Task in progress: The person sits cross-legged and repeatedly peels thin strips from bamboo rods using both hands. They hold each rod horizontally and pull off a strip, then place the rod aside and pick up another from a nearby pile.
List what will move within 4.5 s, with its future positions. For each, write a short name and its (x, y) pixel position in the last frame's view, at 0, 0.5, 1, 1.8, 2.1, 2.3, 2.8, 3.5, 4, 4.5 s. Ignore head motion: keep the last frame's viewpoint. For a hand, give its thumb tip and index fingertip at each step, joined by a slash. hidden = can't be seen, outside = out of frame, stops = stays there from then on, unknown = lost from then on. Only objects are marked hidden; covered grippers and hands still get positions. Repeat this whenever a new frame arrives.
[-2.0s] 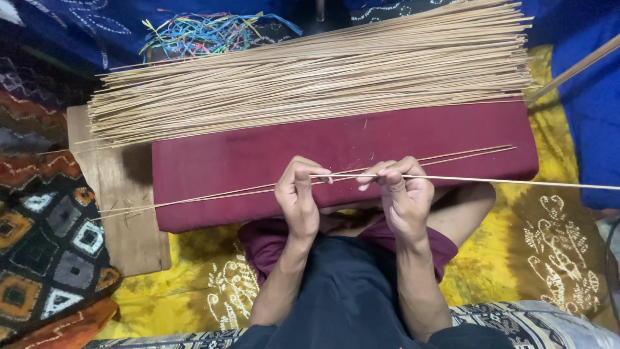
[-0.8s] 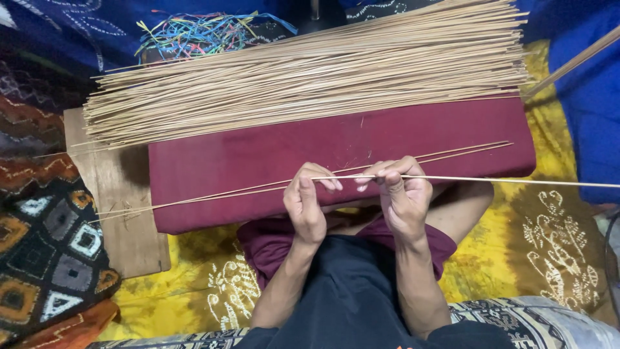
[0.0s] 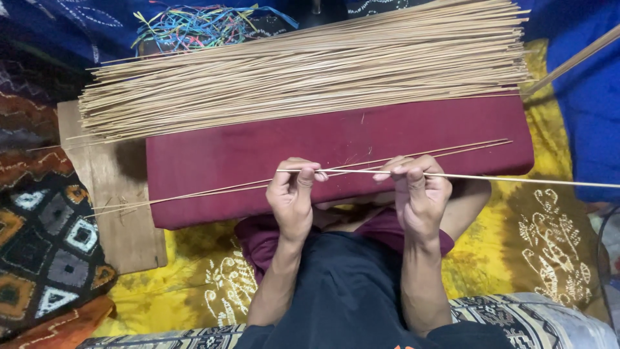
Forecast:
long thin bamboo stick: (453, 175) (448, 178) (442, 179) (448, 172) (444, 173) (440, 179) (433, 177) (428, 164) (421, 174) (422, 175)
left hand: (311, 165)/(318, 169) (324, 167)/(327, 174) (328, 173)/(329, 178) (332, 171)/(336, 176) (318, 170)/(333, 174) (308, 168)/(326, 178) (322, 170)/(323, 185) (309, 158)/(323, 166) (313, 159)/(324, 175) (313, 159)/(328, 185)
right hand: (417, 170)/(399, 175) (404, 172)/(386, 178) (393, 173)/(374, 179) (413, 166)/(392, 174) (406, 168)/(386, 175) (397, 174)/(377, 181) (382, 173)/(363, 181) (401, 159)/(382, 166) (389, 171)/(370, 175) (381, 173)/(363, 177)

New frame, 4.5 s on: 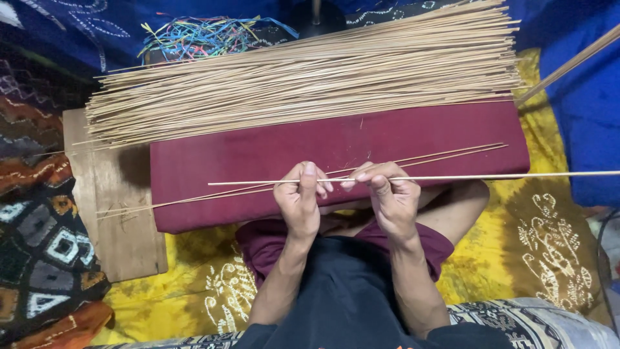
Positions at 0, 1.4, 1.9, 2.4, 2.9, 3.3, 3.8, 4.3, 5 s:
long thin bamboo stick: (417, 177) (410, 170) (402, 169) (392, 166) (386, 176) (371, 177) (369, 174) (351, 174) (353, 178)
left hand: (312, 163)/(326, 188) (310, 163)/(331, 182) (313, 165)/(324, 176) (319, 168)/(324, 168) (312, 170)/(321, 173) (308, 170)/(318, 180) (303, 170)/(303, 164) (317, 175)/(308, 168) (316, 173)/(314, 174)
right hand: (377, 176)/(360, 180) (369, 168)/(357, 173) (387, 162)/(373, 168) (404, 159)/(390, 166) (384, 172)/(370, 175) (371, 169)/(359, 175) (380, 169)/(365, 174) (379, 170)/(368, 172) (372, 177)/(362, 176)

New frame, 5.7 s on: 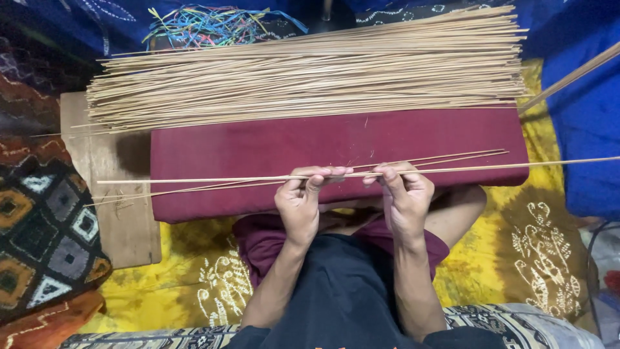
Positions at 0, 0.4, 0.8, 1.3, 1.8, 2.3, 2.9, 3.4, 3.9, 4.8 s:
long thin bamboo stick: (358, 174) (347, 177) (336, 174) (340, 177) (333, 180) (345, 175) (319, 175) (353, 173) (337, 176) (339, 172)
left hand: (319, 174)/(331, 175) (329, 172)/(338, 171) (336, 168)/(341, 168) (332, 171)/(333, 173) (331, 176)/(331, 179) (317, 168)/(318, 171) (316, 168)/(314, 174) (344, 177)/(339, 180) (335, 174)/(329, 177) (331, 171)/(327, 173)
right hand: (387, 170)/(378, 172) (373, 171)/(366, 174) (387, 168)/(375, 171) (378, 177)/(374, 176) (374, 174)/(368, 176) (361, 180)/(360, 176) (378, 167)/(373, 168) (374, 164)/(360, 174) (354, 184)/(361, 175) (374, 176)/(369, 178)

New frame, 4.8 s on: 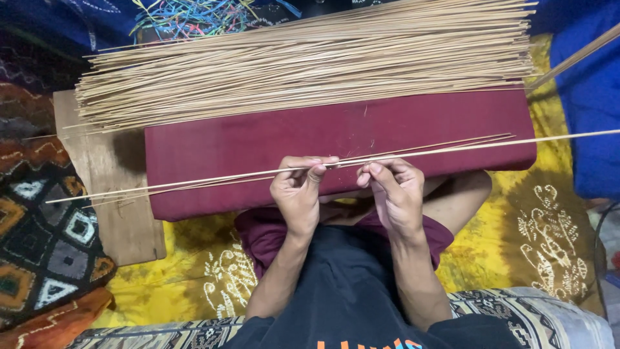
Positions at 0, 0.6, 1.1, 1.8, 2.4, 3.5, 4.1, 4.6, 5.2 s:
long thin bamboo stick: (334, 163) (336, 165) (336, 169) (334, 169) (333, 169) (325, 166) (329, 172) (322, 170) (315, 168)
left hand: (325, 163)/(322, 165) (333, 163)/(327, 169) (335, 167)/(330, 171) (330, 164)/(326, 168) (334, 165)/(328, 168) (334, 166)/(333, 161) (337, 167)/(337, 169) (316, 165)/(325, 169) (329, 167)/(316, 162)
right hand: (371, 165)/(366, 168) (365, 162)/(362, 166) (365, 167)/(364, 169) (345, 192)/(345, 198) (384, 166)/(380, 161) (396, 168)/(393, 167) (366, 176)/(369, 173) (373, 175)/(367, 172) (393, 162)/(379, 164)

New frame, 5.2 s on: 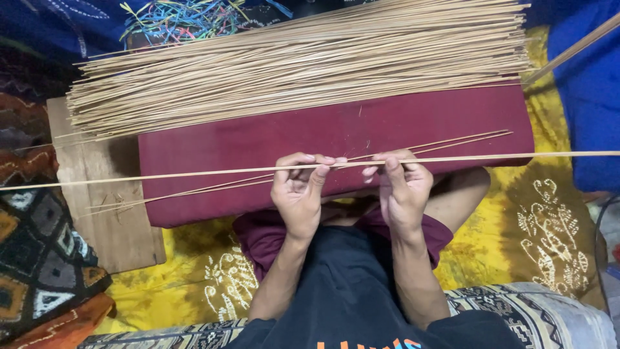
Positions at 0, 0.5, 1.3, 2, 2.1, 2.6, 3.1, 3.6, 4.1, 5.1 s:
long thin bamboo stick: (310, 166) (311, 167) (304, 170) (297, 165) (293, 170) (281, 170) (265, 168) (259, 173) (257, 175) (242, 176)
left hand: (324, 165)/(311, 160) (319, 161)/(307, 163) (317, 164)/(309, 166) (301, 158)/(317, 159) (314, 162)/(328, 162) (319, 163)/(333, 163) (300, 159)/(317, 164) (329, 163)/(334, 164) (336, 166)/(338, 161) (324, 167)/(318, 163)
right hand: (389, 158)/(375, 161) (374, 164)/(367, 163) (377, 168)/(367, 170) (397, 157)/(389, 156) (385, 158)/(381, 160) (395, 160)/(391, 162) (369, 173)/(368, 176) (401, 162)/(381, 164) (404, 161)/(388, 165) (411, 158)/(391, 164)

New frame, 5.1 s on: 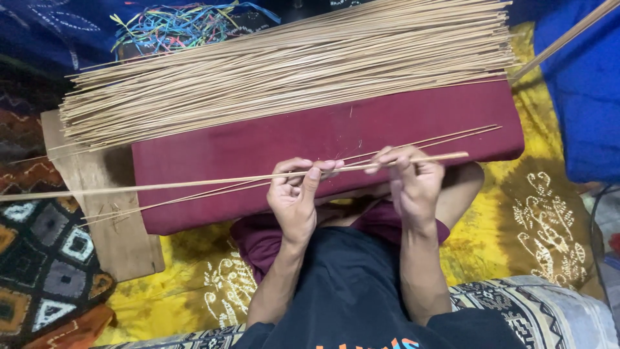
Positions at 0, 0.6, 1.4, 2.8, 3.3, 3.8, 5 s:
long thin bamboo stick: (234, 179) (237, 184) (250, 203) (250, 176) (238, 182) (224, 183) (203, 180)
left hand: (316, 167)/(310, 163) (329, 173)/(323, 168) (361, 178)/(353, 181) (320, 168)/(333, 168) (308, 164)/(320, 166) (320, 167)/(305, 162) (314, 164)/(304, 167)
right hand: (401, 155)/(382, 162) (405, 164)/(394, 167) (388, 159)/(372, 174) (352, 174)/(348, 168) (388, 160)/(371, 156) (400, 154)/(393, 156) (362, 168)/(356, 164)

